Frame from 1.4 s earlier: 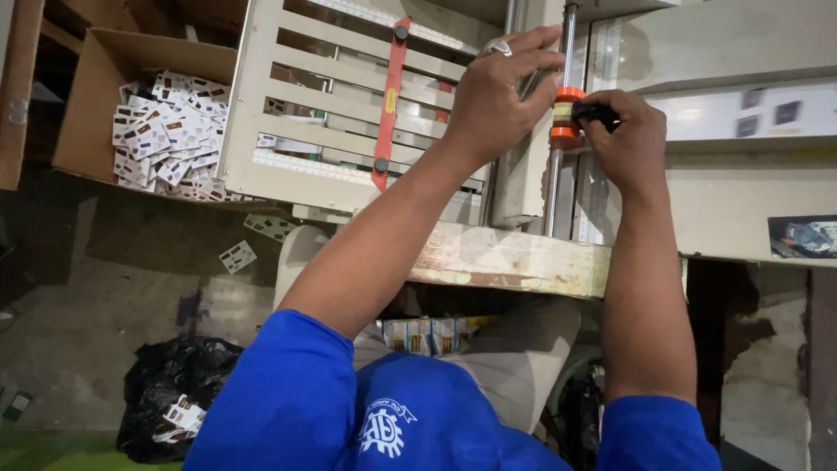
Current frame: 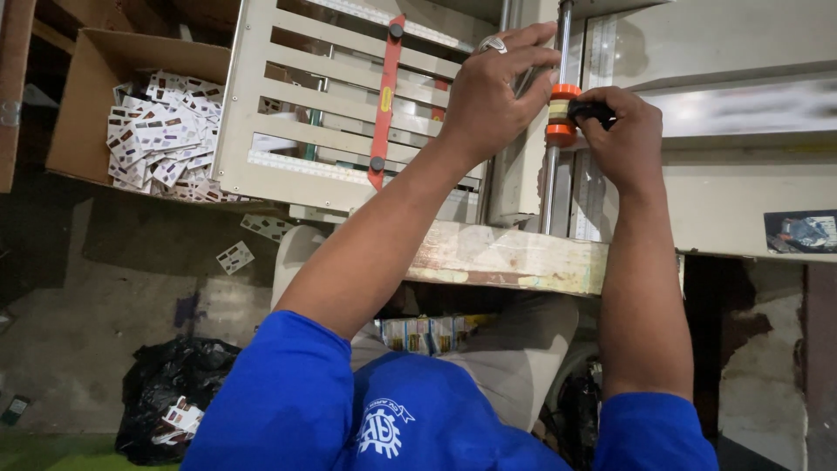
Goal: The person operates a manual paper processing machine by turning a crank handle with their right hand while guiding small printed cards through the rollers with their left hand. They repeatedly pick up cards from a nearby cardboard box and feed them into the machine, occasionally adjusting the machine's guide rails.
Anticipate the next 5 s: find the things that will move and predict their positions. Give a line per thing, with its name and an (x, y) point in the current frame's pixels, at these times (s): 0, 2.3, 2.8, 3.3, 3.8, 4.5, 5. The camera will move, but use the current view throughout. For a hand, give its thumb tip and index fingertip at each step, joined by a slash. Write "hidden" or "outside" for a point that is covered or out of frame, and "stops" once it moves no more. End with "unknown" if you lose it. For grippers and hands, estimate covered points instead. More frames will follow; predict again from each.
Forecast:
left hand: (549, 78)/(555, 62) (563, 60)/(567, 43) (558, 73)/(564, 53) (559, 74)/(563, 60) stops

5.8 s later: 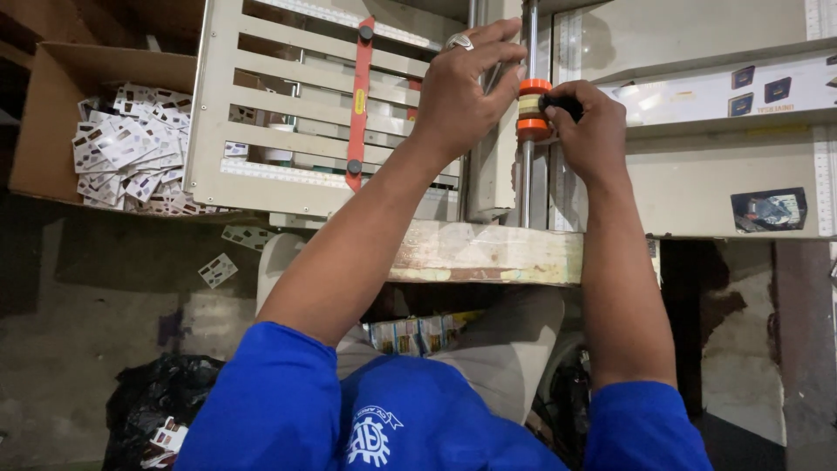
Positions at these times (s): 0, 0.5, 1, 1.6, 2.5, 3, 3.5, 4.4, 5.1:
small black pad: (560, 106) (561, 106) (561, 107) (565, 107) (565, 107) (568, 106) (566, 92) (568, 95) (586, 78)
right hand: (555, 116)/(553, 97) (553, 116)/(554, 99) (556, 117)/(554, 101) (561, 117)/(560, 102) (561, 116)/(561, 102) (565, 117)/(565, 95) (569, 107)/(565, 93) (565, 112)/(559, 88) (585, 90)/(578, 69)

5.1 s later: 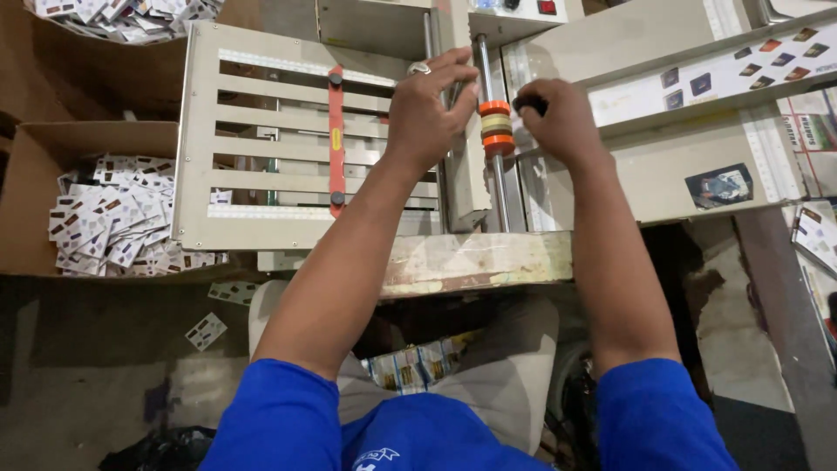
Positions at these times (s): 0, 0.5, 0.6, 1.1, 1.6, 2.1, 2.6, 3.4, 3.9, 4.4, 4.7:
small black pad: (530, 103) (524, 123) (525, 125) (531, 124) (526, 128) (524, 126) (524, 125) stops
left hand: (471, 90)/(475, 78) (476, 94)/(480, 81) (476, 96)/(480, 83) (478, 92)/(481, 80) (477, 95)/(481, 84) (478, 95)/(481, 83) (477, 94)/(482, 83) (477, 91)/(481, 79) (478, 92)/(481, 79) (484, 97)/(487, 85) (487, 102)/(491, 91)
right hand: (530, 113)/(521, 97) (525, 134)/(517, 116) (525, 133)/(517, 116) (536, 130)/(529, 118) (525, 142)/(517, 123) (523, 138)/(515, 121) (523, 137)/(516, 119) (523, 135)/(516, 117) (523, 131)/(517, 113) stops

